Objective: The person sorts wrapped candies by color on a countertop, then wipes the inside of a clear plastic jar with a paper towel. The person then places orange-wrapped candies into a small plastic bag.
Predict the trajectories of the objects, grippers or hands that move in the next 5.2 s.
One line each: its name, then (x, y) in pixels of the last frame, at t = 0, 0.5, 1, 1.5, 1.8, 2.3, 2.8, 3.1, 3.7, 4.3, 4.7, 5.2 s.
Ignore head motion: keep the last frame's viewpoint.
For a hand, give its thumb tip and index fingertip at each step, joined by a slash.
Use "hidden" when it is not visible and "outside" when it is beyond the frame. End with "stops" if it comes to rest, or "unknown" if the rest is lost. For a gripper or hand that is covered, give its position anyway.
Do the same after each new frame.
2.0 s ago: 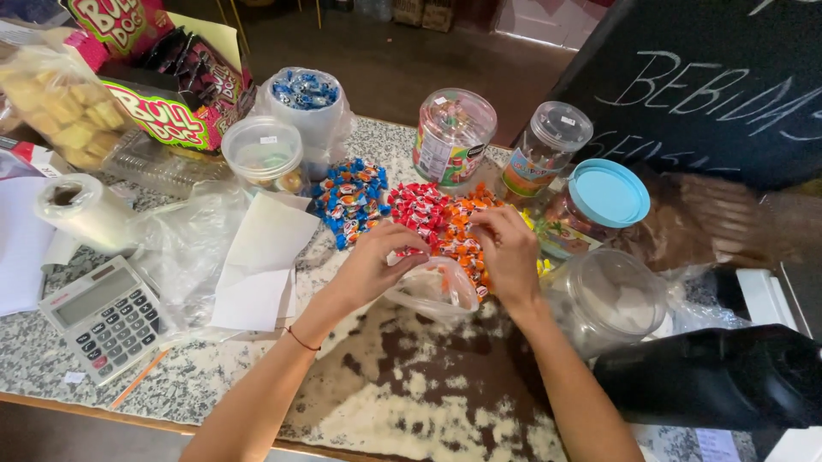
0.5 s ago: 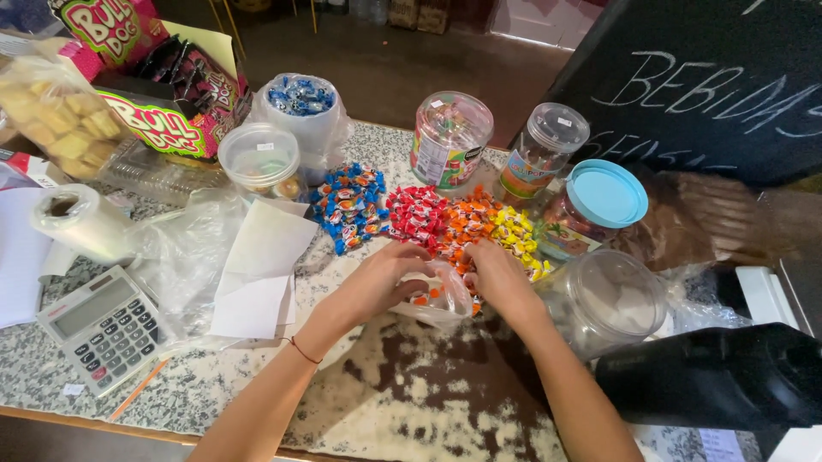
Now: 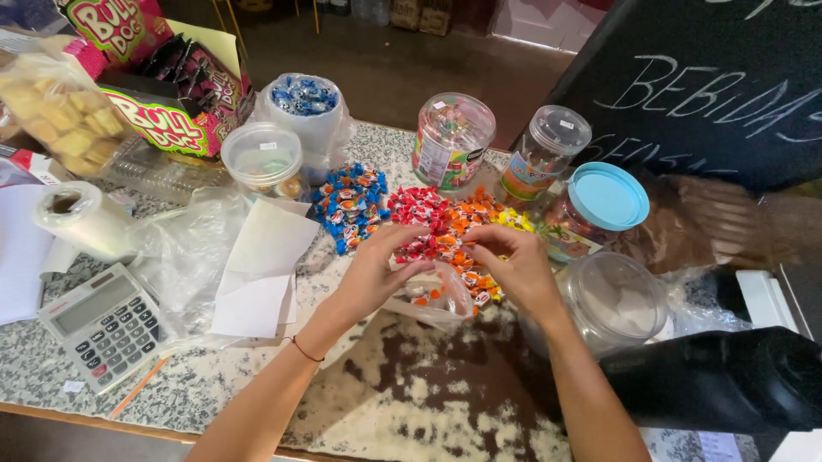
orange-wrapped candy: (450, 243) (428, 274) hidden hidden hidden hidden hidden hidden hidden hidden hidden hidden
orange-wrapped candy: hidden hidden hidden hidden hidden (433, 251) (433, 277) hidden hidden hidden hidden hidden
orange-wrapped candy: hidden hidden hidden hidden hidden hidden hidden hidden hidden (424, 250) (417, 268) hidden
left hand: (431, 263)/(436, 238) (427, 279)/(429, 269) (430, 289)/(431, 277) (428, 279)/(429, 274) (430, 265)/(434, 259) (432, 264)/(437, 245) (421, 273)/(426, 268) (422, 283)/(422, 275) (421, 269)/(422, 266) (425, 265)/(427, 234) (420, 278)/(423, 266) (422, 275)/(427, 263)
right hand: (470, 251)/(461, 239) (475, 235)/(477, 230) (484, 259)/(467, 227) (474, 251)/(476, 244) (467, 228)/(473, 198) (436, 253)/(442, 238) (477, 237)/(469, 231) (464, 265)/(461, 256) (465, 248)/(467, 245) (442, 257)/(440, 242) (471, 245)/(468, 224) (478, 257)/(463, 239)

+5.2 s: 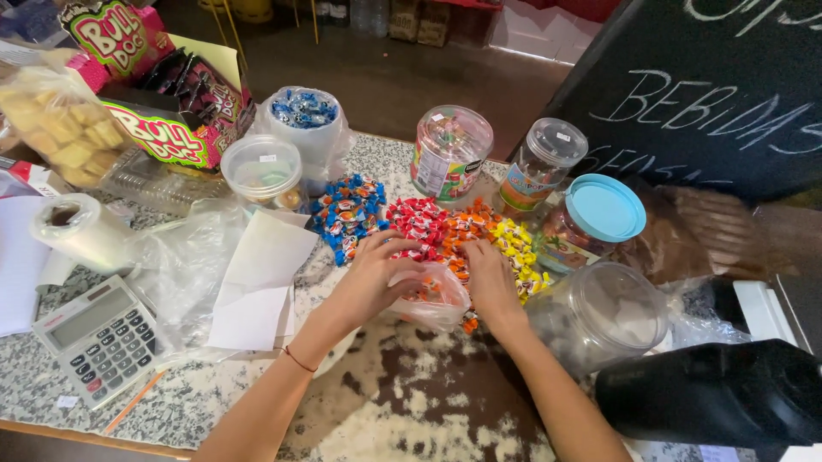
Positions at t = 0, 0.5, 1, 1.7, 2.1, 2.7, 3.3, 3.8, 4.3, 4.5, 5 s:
small clear plastic bag: (432, 298) (431, 298) (431, 299) (432, 298) (429, 299) (430, 302) (417, 314) (421, 310) (418, 308) (417, 308) (420, 314)
orange-wrapped candy: hidden hidden hidden hidden hidden hidden hidden hidden hidden (450, 250) (431, 274)
left hand: (421, 287)/(426, 275) (424, 281)/(427, 274) (426, 271)/(420, 228) (426, 296)/(428, 284) (422, 278)/(427, 272) (428, 274)/(432, 255) (411, 341)/(431, 273) (409, 284)/(425, 280) (420, 272)/(424, 264) (422, 267)/(425, 244) (429, 286)/(435, 272)
right hand: (477, 268)/(462, 250) (476, 261)/(460, 241) (446, 253)/(445, 231) (462, 271)/(460, 262) (465, 262)/(459, 249) (435, 262)/(439, 242) (454, 271)/(448, 262) (454, 269)/(446, 250) (452, 268)/(444, 252) (452, 253)/(458, 235) (460, 255)/(455, 249)

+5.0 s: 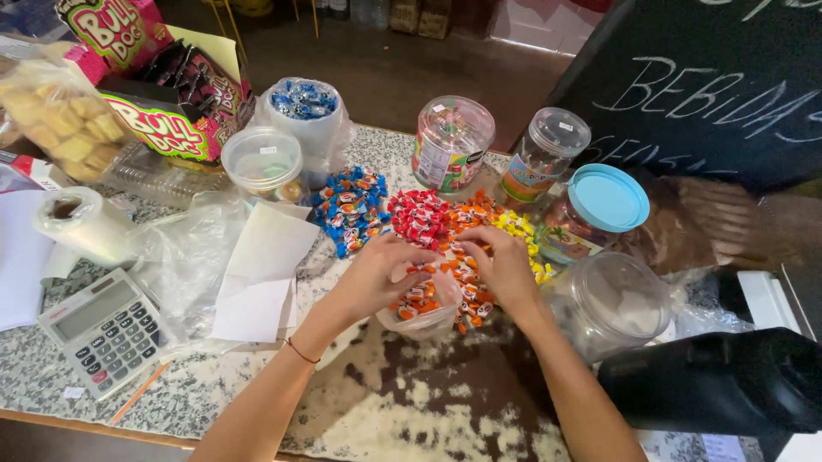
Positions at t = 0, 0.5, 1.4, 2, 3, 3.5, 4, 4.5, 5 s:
left hand: (431, 277)/(436, 263) (430, 291)/(423, 283) (434, 270)/(437, 252) (432, 295)/(428, 288) (432, 271)/(438, 243) (428, 306)/(427, 286) (428, 280)/(430, 270) (432, 274)/(443, 249) (433, 302)/(433, 287)
right hand: (461, 246)/(457, 240) (471, 268)/(464, 261) (437, 259)/(446, 229) (481, 262)/(462, 227) (439, 260)/(447, 244) (454, 259)/(449, 249) (456, 256)/(451, 243) (435, 265)/(443, 246) (473, 264)/(470, 255)

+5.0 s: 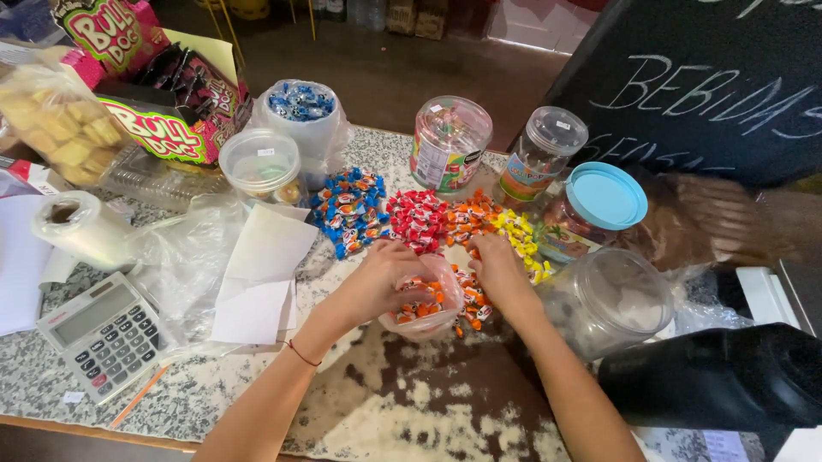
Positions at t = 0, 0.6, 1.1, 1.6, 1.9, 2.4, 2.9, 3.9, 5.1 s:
orange-wrapped candy: hidden hidden hidden (444, 243) (434, 257) hidden hidden hidden hidden
left hand: (432, 302)/(432, 287) (431, 278)/(431, 271) (429, 273)/(433, 265) (430, 272)/(433, 243) (428, 270)/(437, 253) (428, 275)/(432, 270) (427, 274)/(431, 268) (427, 267)/(432, 249) (429, 285)/(428, 275)
right hand: (472, 264)/(469, 255) (467, 264)/(459, 252) (460, 268)/(456, 257) (449, 243)/(443, 229) (447, 243)/(448, 236) (477, 257)/(474, 252) (468, 270)/(464, 256) (441, 251)/(433, 241) (466, 247)/(455, 234)

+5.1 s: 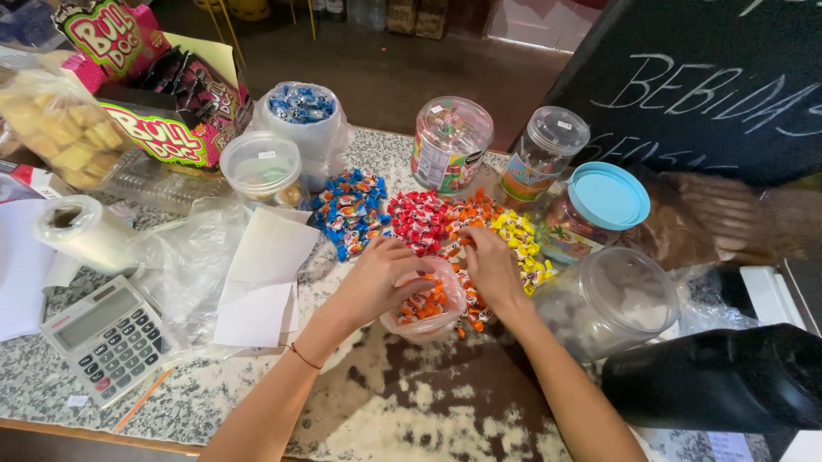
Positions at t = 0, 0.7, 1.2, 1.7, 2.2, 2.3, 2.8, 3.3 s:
orange-wrapped candy: (464, 240) (444, 249) (419, 289) hidden hidden hidden hidden hidden
orange-wrapped candy: hidden hidden hidden hidden (419, 258) (416, 257) (411, 293) hidden
left hand: (431, 287)/(430, 277) (428, 267)/(434, 245) (427, 300)/(428, 290) (420, 284)/(427, 278) (420, 272)/(424, 230) (421, 268)/(427, 247) (421, 309)/(418, 294) (423, 269)/(424, 258)
right hand: (467, 248)/(457, 235) (436, 260)/(442, 241) (466, 253)/(453, 245) (462, 252)/(451, 236) (424, 260)/(428, 247) (422, 255)/(422, 244) (466, 237)/(457, 220) (458, 235)/(459, 208)

